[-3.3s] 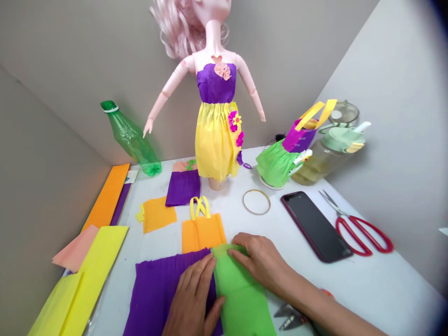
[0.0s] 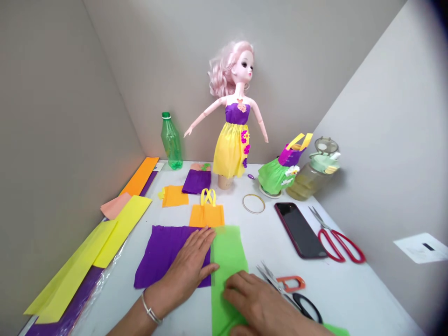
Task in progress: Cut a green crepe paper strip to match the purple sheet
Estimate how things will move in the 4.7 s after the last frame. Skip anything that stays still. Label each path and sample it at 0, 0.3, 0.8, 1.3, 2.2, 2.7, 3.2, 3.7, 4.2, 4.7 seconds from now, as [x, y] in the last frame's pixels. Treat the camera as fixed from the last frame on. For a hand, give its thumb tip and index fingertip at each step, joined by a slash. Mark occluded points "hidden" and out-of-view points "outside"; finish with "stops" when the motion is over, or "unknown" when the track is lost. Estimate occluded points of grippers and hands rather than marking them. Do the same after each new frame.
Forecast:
long green crepe paper strip: [227, 280] [228, 288] [254, 322] stops
orange thread snips: [287, 284] [287, 284] [287, 284] [287, 284] [277, 287] [280, 283] [293, 279] [272, 282] [262, 284] [260, 284]
black-handled scissors: [292, 299] [292, 299] [289, 298] [288, 300] [334, 285] stops
right hand: outside/[227, 307] outside/[228, 319] [310, 300]/[290, 293] [311, 315]/[289, 298] [309, 290]/[284, 278] [301, 278]/[291, 282] [305, 287]/[294, 276] [287, 281]/[278, 289] [270, 281]/[273, 288] [267, 285]/[271, 289]

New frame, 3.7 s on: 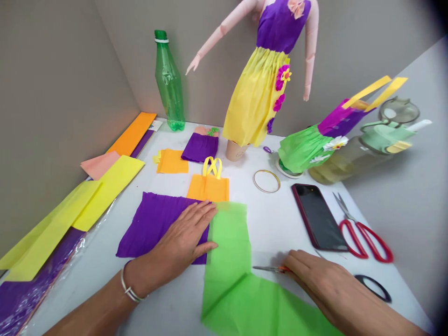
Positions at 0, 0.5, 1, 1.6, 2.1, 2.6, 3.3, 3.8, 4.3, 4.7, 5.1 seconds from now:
orange thread snips: [276, 269] [264, 271] [261, 269] [259, 270] [260, 269] [256, 270] [248, 269] [246, 275] [245, 271] [241, 271] [240, 271]
right hand: [296, 272]/[282, 277] [277, 272]/[278, 278] [272, 273]/[274, 277] [269, 277]/[271, 278] [276, 272]/[280, 279] [270, 272]/[270, 275] [261, 272]/[262, 276] [268, 275]/[265, 275] [259, 271]/[260, 274] [254, 270]/[257, 274] [253, 275]/[254, 277]

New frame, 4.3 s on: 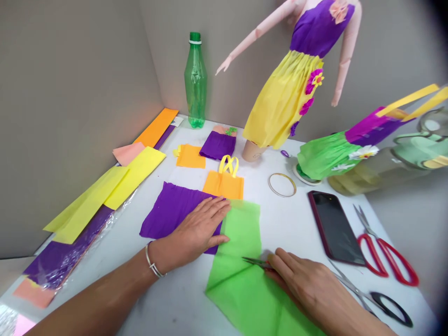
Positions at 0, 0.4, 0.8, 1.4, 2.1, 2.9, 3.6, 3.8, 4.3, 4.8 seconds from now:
orange thread snips: [260, 263] [256, 262] [254, 262] [254, 262] [250, 260] [250, 261] [242, 257] [240, 259] [238, 256] [236, 258]
right hand: [270, 268]/[270, 272] [265, 267]/[267, 271] [263, 271]/[264, 274] [264, 272]/[265, 273] [260, 266]/[261, 270] [260, 270]/[258, 272] [252, 265]/[253, 270] [254, 268]/[250, 271] [252, 264]/[249, 268] [249, 266]/[245, 267]

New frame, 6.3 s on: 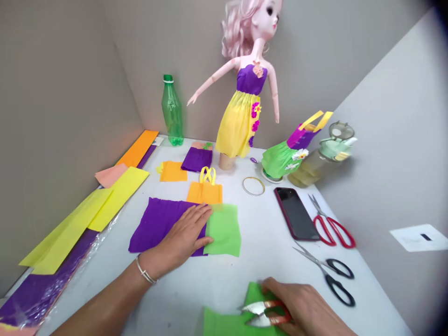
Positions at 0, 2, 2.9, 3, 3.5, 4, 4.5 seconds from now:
long green crepe paper strip: [238, 321] [133, 179] stops
orange thread snips: [266, 314] [125, 153] [228, 259] [226, 258] [223, 257] [223, 256] [220, 255]
left hand: [211, 239]/[215, 212] [214, 249]/[217, 212] [211, 238]/[216, 211] stops
right hand: [283, 312]/[269, 304] [122, 156]/[123, 168] [238, 262]/[237, 263] [236, 262]/[235, 262] [235, 259]/[232, 263] [230, 261]/[231, 261] [226, 259]/[228, 261]

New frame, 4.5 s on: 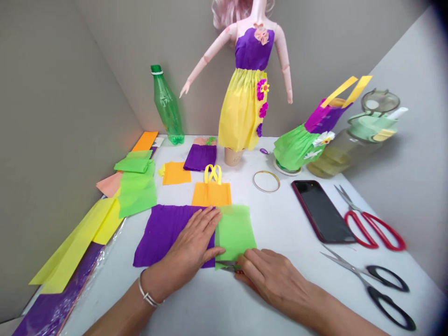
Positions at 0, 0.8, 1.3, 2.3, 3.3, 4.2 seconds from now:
orange thread snips: [232, 267] [232, 267] [220, 317] hidden hidden [239, 331]
left hand: [221, 247]/[225, 215] [220, 247]/[225, 216] [220, 247]/[225, 215] [220, 250]/[225, 216] [190, 213]/[194, 200] [207, 269]/[222, 267]
right hand: [240, 272]/[242, 274] [238, 273]/[241, 273] [233, 317]/[236, 312] outside/[215, 302] [237, 294]/[237, 291] [239, 275]/[222, 266]

